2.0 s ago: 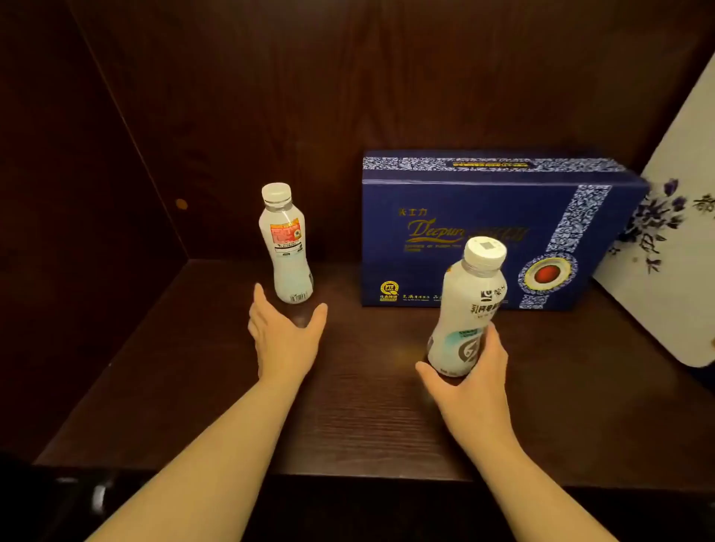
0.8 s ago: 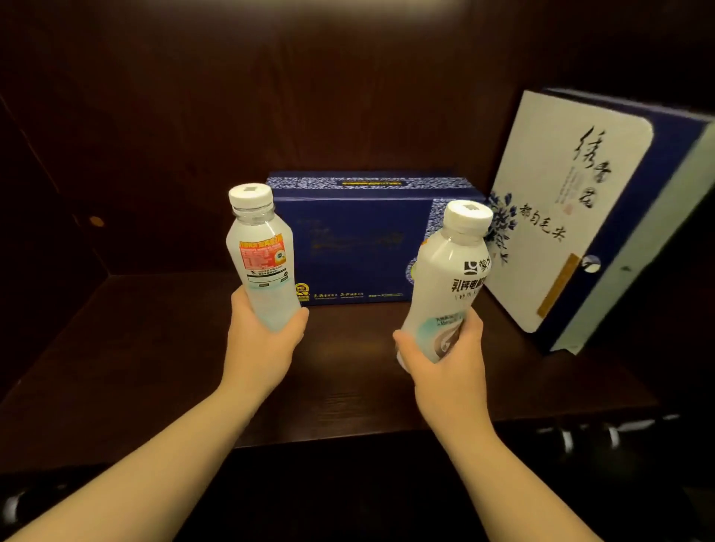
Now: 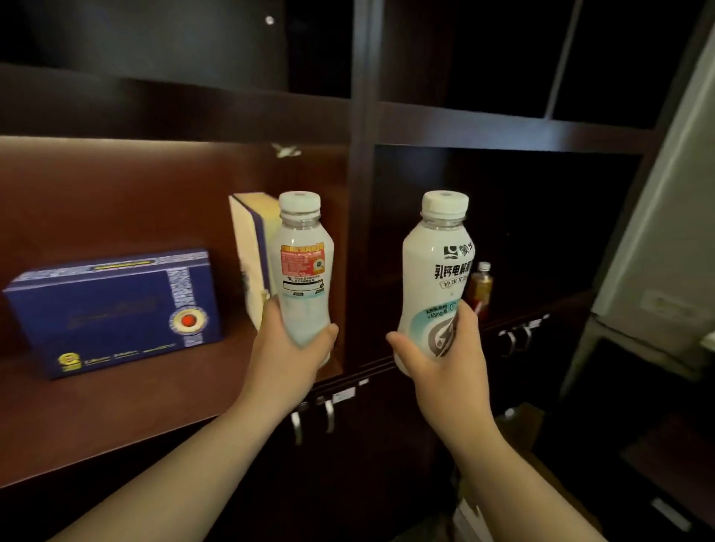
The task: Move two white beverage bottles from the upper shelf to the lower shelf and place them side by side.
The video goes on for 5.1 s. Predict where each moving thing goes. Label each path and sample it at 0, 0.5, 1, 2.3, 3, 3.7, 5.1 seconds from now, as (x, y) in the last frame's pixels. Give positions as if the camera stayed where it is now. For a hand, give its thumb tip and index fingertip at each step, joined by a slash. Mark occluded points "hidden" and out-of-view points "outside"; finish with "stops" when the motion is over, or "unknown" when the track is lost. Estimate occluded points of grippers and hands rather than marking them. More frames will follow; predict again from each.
white beverage bottle: (303, 274) (428, 242) (443, 238) (432, 291) (432, 293) (432, 294) (440, 294)
white beverage bottle: (436, 279) (530, 237) (512, 225) (476, 269) (476, 270) (476, 270) (486, 269)
left hand: (333, 327)/(302, 301) (449, 284)/(424, 260) (455, 266)/(440, 252) (439, 315)/(426, 300) (443, 314)/(416, 300) (444, 320)/(421, 305) (452, 324)/(424, 304)
right hand: (387, 338)/(435, 298) (479, 295)/(518, 266) (480, 275)/(505, 257) (443, 316)/(451, 299) (443, 317)/(451, 299) (443, 317)/(451, 299) (455, 323)/(465, 297)

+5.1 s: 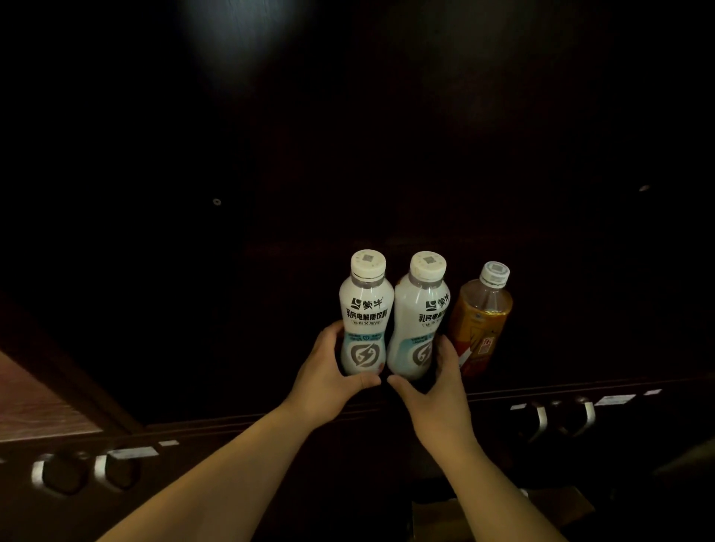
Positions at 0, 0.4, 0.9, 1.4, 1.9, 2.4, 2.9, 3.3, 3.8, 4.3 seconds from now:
white beverage bottle: (365, 315) (364, 314) (364, 313) (367, 314) (390, 310) (389, 316) (392, 318) stops
white beverage bottle: (419, 316) (423, 316) (424, 317) (469, 317) stops
amber tea bottle: (479, 321) (479, 321) (479, 321) (480, 317) (490, 315) (490, 317) (493, 318) stops
left hand: (380, 379)/(347, 320) (381, 371)/(353, 323) (374, 376)/(350, 325) (383, 372)/(356, 323) (406, 367)/(378, 320) (401, 377)/(375, 326) (402, 381)/(376, 329) (404, 382)/(376, 328) (403, 384)/(377, 329) (410, 382)/(370, 321)
right hand: (387, 379)/(432, 329) (395, 370)/(425, 332) (394, 374)/(432, 343) (450, 363)/(497, 308) (459, 363)/(488, 320) (463, 366)/(489, 323) (465, 368)/(491, 325) (465, 368)/(495, 322) (465, 369)/(493, 328) (469, 370)/(518, 326)

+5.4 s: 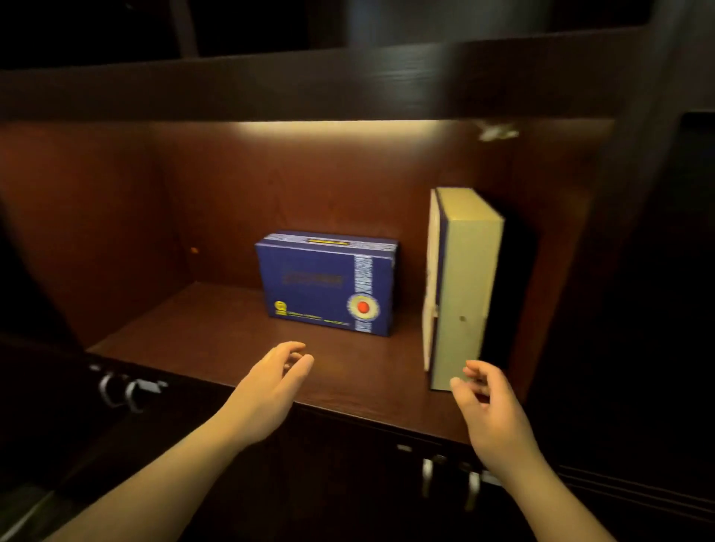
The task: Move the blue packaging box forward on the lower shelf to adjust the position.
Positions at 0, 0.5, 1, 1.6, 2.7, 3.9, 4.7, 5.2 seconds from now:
blue packaging box: (327, 283) (327, 283) (324, 276) (302, 285) (203, 316) (223, 322) stops
left hand: (309, 353)/(309, 342) (224, 269)/(231, 275) (253, 244)/(260, 250) (236, 245)/(246, 250) (114, 272)/(135, 275) (122, 310)/(142, 315) stops
right hand: (451, 384)/(461, 367) (364, 279)/(380, 273) (386, 251)/(398, 260) (372, 264)/(367, 261) (271, 294)/(281, 287) (282, 339)/(291, 347) (273, 336)/(289, 351) (269, 335)/(287, 350)

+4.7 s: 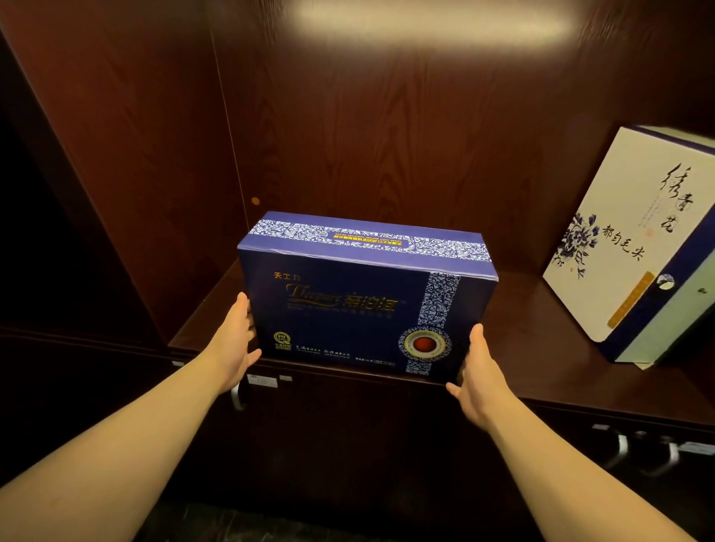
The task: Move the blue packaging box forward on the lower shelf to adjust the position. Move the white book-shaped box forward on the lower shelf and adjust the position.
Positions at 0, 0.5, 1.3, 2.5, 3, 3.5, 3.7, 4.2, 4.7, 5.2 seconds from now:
white book-shaped box: (637, 244) (637, 244) (637, 244) (609, 266) (602, 266) (582, 273) (577, 276) (565, 282) stops
left hand: (243, 295)/(254, 297) (242, 293)/(253, 294) (380, 200)/(372, 177) (611, 140)/(597, 158) (588, 144)/(586, 154) (563, 143)/(554, 154) (562, 147)/(555, 157) (542, 178)/(528, 190) (569, 236)/(522, 179) (553, 239)/(522, 182)
right hand: (474, 321)/(461, 332) (471, 321)/(459, 331) (581, 294)/(579, 278) (703, 209)/outside outside outside outside outside outside/(711, 272) (696, 290)/(704, 286)

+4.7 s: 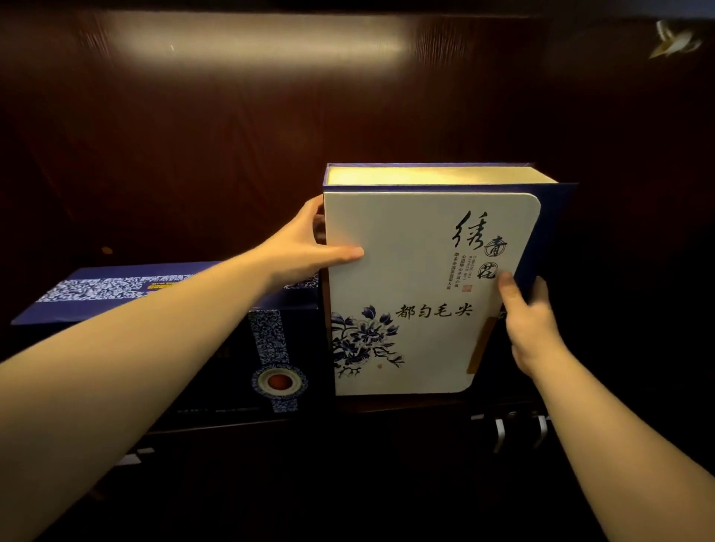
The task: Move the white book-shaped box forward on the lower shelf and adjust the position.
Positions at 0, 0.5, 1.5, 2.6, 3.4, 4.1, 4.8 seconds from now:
blue packaging box: (195, 352) (195, 352) (199, 344) (200, 340) (205, 338) (190, 342) (190, 342)
left hand: (364, 254)/(335, 199) (352, 259)/(331, 202) (228, 332)/(256, 249) (38, 307)/(52, 311) (56, 310)/(59, 310) (353, 273)/(324, 218) (351, 272)/(329, 219)
right hand: (505, 273)/(514, 261) (490, 284)/(503, 277) (493, 300)/(499, 298) (499, 299)/(477, 304) (505, 298)/(487, 303) (498, 323)/(490, 330) (500, 324)/(493, 330)

